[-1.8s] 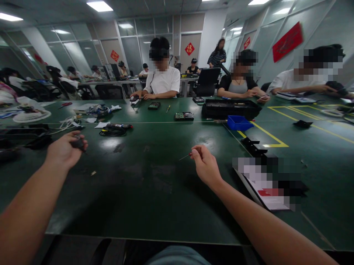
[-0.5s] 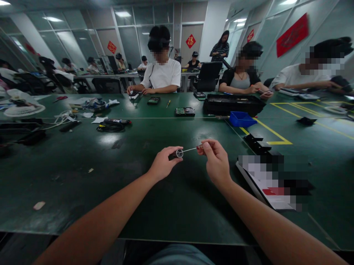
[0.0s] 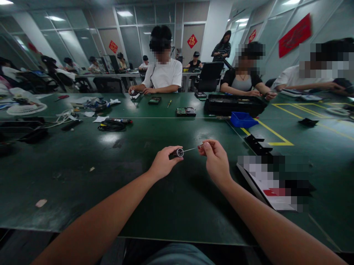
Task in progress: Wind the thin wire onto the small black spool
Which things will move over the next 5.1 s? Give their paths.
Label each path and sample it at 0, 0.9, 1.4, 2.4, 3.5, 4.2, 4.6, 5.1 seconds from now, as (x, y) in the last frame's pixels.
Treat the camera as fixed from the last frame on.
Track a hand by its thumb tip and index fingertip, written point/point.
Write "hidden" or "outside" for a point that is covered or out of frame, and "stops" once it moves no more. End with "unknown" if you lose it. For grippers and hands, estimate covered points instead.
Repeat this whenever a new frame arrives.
right hand: (205, 142)/(202, 143) (200, 145)/(196, 147) (201, 143)/(197, 146) (206, 141)/(200, 146) (198, 144)/(198, 151) (200, 148)/(198, 145) (204, 140)/(201, 144) (204, 142)/(201, 146)

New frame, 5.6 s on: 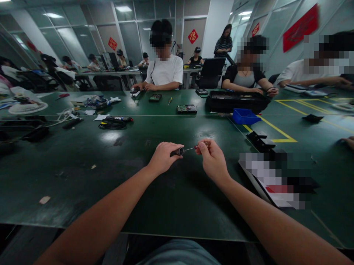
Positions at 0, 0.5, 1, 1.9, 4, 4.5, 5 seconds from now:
black cylindrical spool with silver rim: (178, 152) (177, 152) (176, 146) (168, 143) hidden hidden hidden
thin red-handled screwdriver: (196, 148) (197, 148) (203, 143) (204, 143) (198, 146) stops
left hand: (182, 156)/(185, 147) (181, 156)/(182, 148) (182, 149)/(180, 143) (173, 145)/(174, 143) unknown
right hand: (200, 142)/(198, 145) (204, 141)/(200, 145) (213, 139)/(208, 141) (214, 137)/(209, 139) (204, 140)/(200, 143) stops

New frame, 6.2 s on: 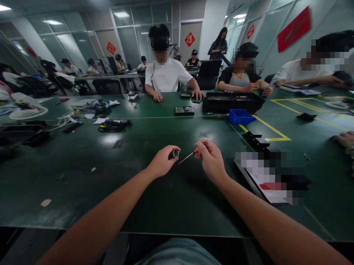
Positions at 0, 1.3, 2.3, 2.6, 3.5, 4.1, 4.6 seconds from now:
black cylindrical spool with silver rim: (174, 154) (174, 151) (173, 151) (173, 150) (174, 152) (170, 147) (169, 150)
left hand: (177, 158)/(180, 150) (178, 155)/(179, 146) (177, 156)/(180, 147) (177, 155)/(179, 147) (177, 156)/(180, 148) (174, 151)/(174, 143) (175, 149)/(175, 147)

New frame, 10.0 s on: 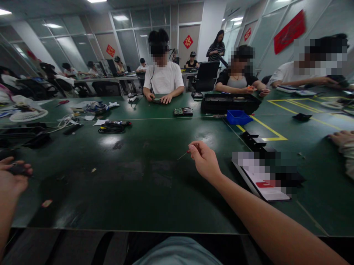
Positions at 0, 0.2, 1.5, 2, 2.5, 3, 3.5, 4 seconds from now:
thin red-handled screwdriver: (188, 152) (188, 152) (189, 152) (190, 147) (189, 147) (188, 150) (189, 147) (194, 147)
right hand: (190, 146)/(189, 150) (190, 146)/(188, 150) (195, 144)/(193, 147) (195, 143)/(193, 143) (191, 144)/(195, 150) (192, 145)/(188, 148) (194, 143)/(192, 143) (200, 139)/(196, 144)

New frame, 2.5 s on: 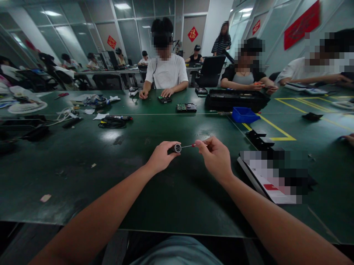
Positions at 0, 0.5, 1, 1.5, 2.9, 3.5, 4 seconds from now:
right hand: (196, 141)/(199, 148) (197, 142)/(192, 145) (199, 141)/(197, 141) (205, 137)/(201, 141) (200, 141)/(195, 143) (205, 135)/(200, 143) (203, 138)/(198, 142)

